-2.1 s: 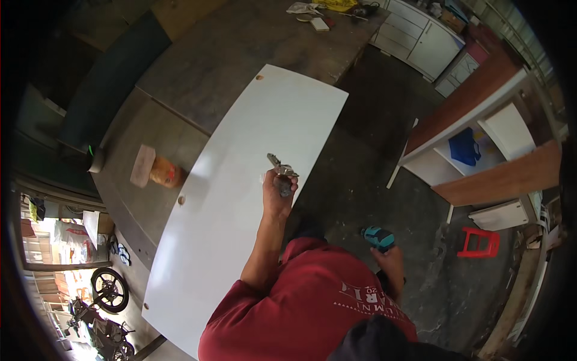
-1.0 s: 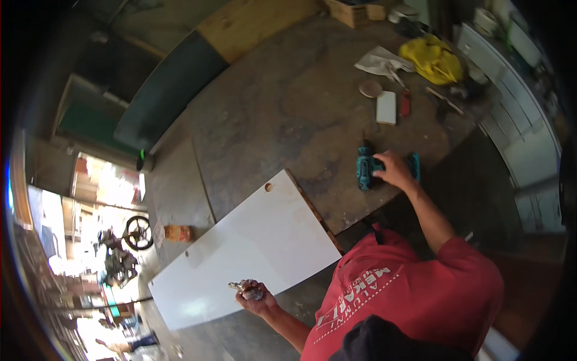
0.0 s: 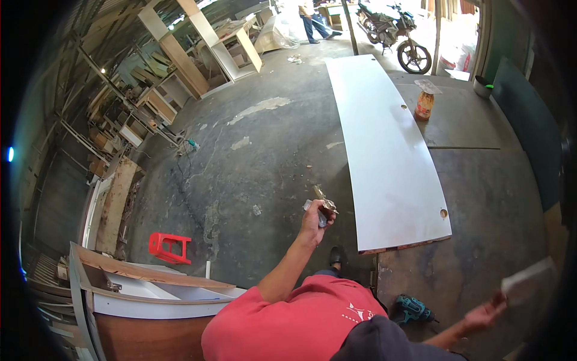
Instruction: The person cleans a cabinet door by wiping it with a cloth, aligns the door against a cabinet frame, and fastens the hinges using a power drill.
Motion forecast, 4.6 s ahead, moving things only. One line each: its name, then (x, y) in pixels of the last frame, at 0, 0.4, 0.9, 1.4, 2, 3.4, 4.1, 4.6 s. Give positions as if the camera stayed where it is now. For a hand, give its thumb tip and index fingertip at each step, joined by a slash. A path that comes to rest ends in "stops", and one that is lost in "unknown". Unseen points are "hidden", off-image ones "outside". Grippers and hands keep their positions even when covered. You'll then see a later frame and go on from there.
metal cabinet hinge: (325, 202) (308, 206) (284, 218) (289, 216) (276, 195) (255, 117) (261, 102) (252, 129)
small plastic bag of screws: (317, 215) (305, 221) (281, 231) (286, 225) (271, 206) (255, 122) (262, 104) (251, 134)
off-white wiping cloth: (528, 278) (392, 215) (390, 213) (432, 230) (422, 188) (398, 109) (342, 63) (348, 93)
left hand: (322, 201)/(328, 205) (306, 205)/(309, 208) (279, 216)/(286, 216) (284, 211)/(292, 211) (272, 191)/(279, 192) (252, 114)/(257, 115) (258, 99)/(263, 100) (249, 128)/(254, 128)
right hand: (499, 311)/(504, 297) (415, 218)/(423, 214) (383, 212)/(388, 199) (434, 217)/(439, 211) (410, 183)/(416, 175) (391, 105)/(402, 104) (337, 69)/(337, 63) (345, 98)/(347, 92)

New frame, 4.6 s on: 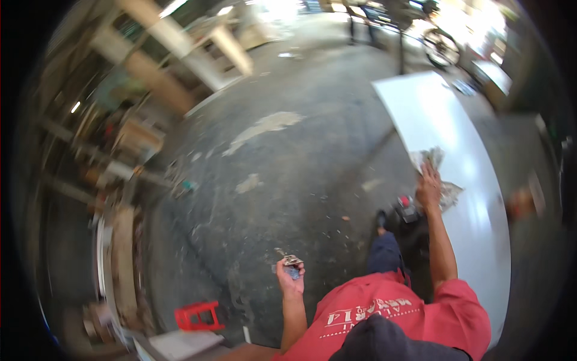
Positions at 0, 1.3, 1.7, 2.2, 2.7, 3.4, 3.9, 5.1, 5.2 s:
metal cabinet hinge: (288, 258) (451, 359) outside outside outside stops
small plastic bag of screws: (291, 272) outside outside (459, 358) outside (458, 357) stops
off-white wiping cloth: (435, 178) (499, 345) (499, 351) stops
left hand: (284, 258)/(292, 257) (448, 357)/(449, 357) outside outside outside/(475, 360) outside/(462, 350) outside/(462, 349) (460, 353)/(465, 347) (460, 353)/(465, 347)
right hand: (424, 178)/(425, 165) (502, 336)/(508, 331) outside/(474, 357) outside outside/(466, 360) (459, 360)/(458, 358) outside/(454, 360) (476, 360)/(473, 353) (476, 360)/(474, 353)

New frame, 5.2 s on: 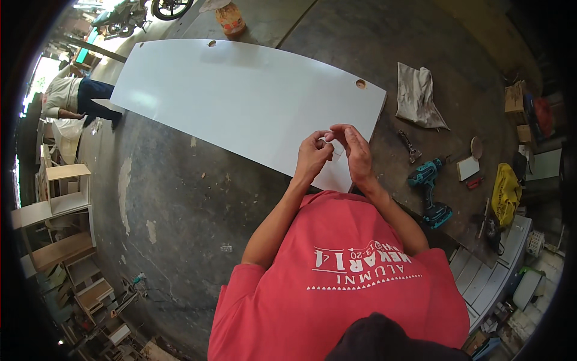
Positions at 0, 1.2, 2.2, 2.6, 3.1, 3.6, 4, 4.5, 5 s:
small plastic bag of screws: (332, 147) (390, 104) hidden hidden hidden hidden hidden hidden hidden
long white door panel: (242, 99) (242, 99) (215, 88) (213, 87) (212, 88) (202, 87) (233, 90) (223, 87) (274, 98)
left hand: (330, 146)/(331, 136) (282, 158)/(278, 148) (178, 114)/(165, 118) (177, 114)/(163, 117) (169, 108)/(172, 110) (166, 112)/(169, 114) (160, 112)/(166, 117) (178, 102)/(163, 101) (225, 21)/(208, 19)
right hand: (350, 129)/(332, 129) (393, 114)/(394, 106) (306, 123)/(310, 108) (314, 119)/(316, 105) (315, 122)/(316, 107) (306, 128)/(309, 111) (297, 127)/(307, 111) (294, 141)/(298, 120) (308, 148)/(311, 133)

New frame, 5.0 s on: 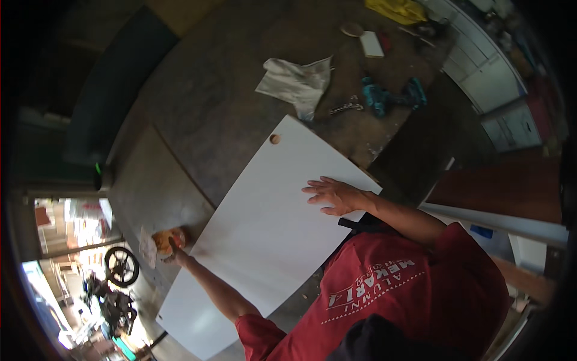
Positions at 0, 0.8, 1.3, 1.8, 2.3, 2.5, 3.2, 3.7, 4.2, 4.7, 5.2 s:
teal cordless drill: (386, 97) (388, 98) (433, 41) (449, 32) stops
metal cabinet hinge: (347, 106) (347, 106) (347, 106) (347, 106) (347, 106) (347, 106) (347, 106) (347, 106) (352, 105) (357, 116) (375, 105)
orange jar with flat square cover: (168, 242) (275, 181) (361, 110) (369, 69) (385, 56) (386, 66) (383, 60) (416, 33) stops
left hand: (168, 239)/(161, 253) (270, 200)/(242, 206) (350, 138)/(314, 150) (359, 96)/(327, 102) (385, 79)/(363, 73) (391, 88)/(370, 85) (397, 76)/(377, 73) (366, 101)/(348, 99) (358, 106)/(347, 105) (352, 124)/(353, 124) (377, 115)/(366, 114)
right hand: (325, 210)/(312, 203) (387, 110)/(378, 88) (424, 49)/(426, 46) (446, 32)/(445, 34) (435, 44)/(439, 39) (413, 56)/(409, 48) (397, 63)/(385, 50) (408, 45)/(408, 37) (420, 64)/(425, 52) (406, 64)/(399, 56) (385, 104)/(375, 99)

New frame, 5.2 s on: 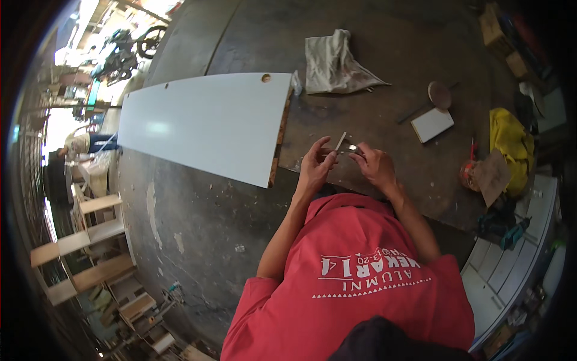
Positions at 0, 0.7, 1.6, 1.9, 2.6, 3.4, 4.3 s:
metal cabinet hinge: (343, 146) (356, 137) (343, 113) (214, 156) (172, 246) (248, 321) (263, 317)
left hand: (331, 151)/(331, 142) (297, 193)/(296, 183) (228, 225)/(227, 218) (213, 240)/(212, 234) (216, 286)/(218, 287) (247, 326)/(254, 324) (226, 284)/(227, 282)
right hand: (354, 158)/(356, 145) (365, 144)/(366, 135) (332, 120)/(342, 122) (216, 159)/(217, 158) (172, 245)/(171, 243) (247, 319)/(251, 323) (261, 318)/(269, 318)

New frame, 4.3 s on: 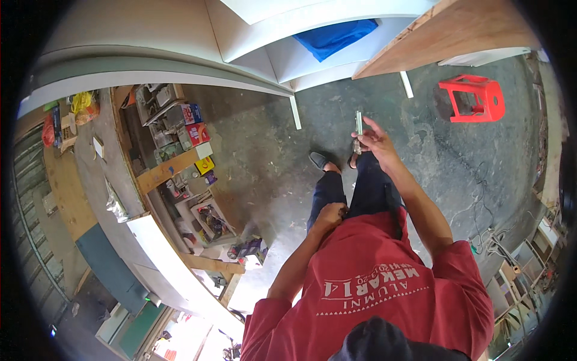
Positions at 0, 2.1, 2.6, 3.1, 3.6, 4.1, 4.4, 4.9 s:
metal cabinet hinge: (360, 132) (299, 88) (299, 87) (295, 87) (294, 93) stops
brown wooden cabinet door: (446, 36) (446, 36) (446, 36) (446, 36) (446, 36) (446, 36) (446, 36) (415, 59)
right hand: (360, 135)/(361, 120) (293, 88)/(292, 83) (293, 85)/(292, 79) (290, 86)/(286, 79) (292, 104)/(292, 105) (318, 82)/(318, 73) (356, 97)/(361, 88) (389, 46)/(417, 49)

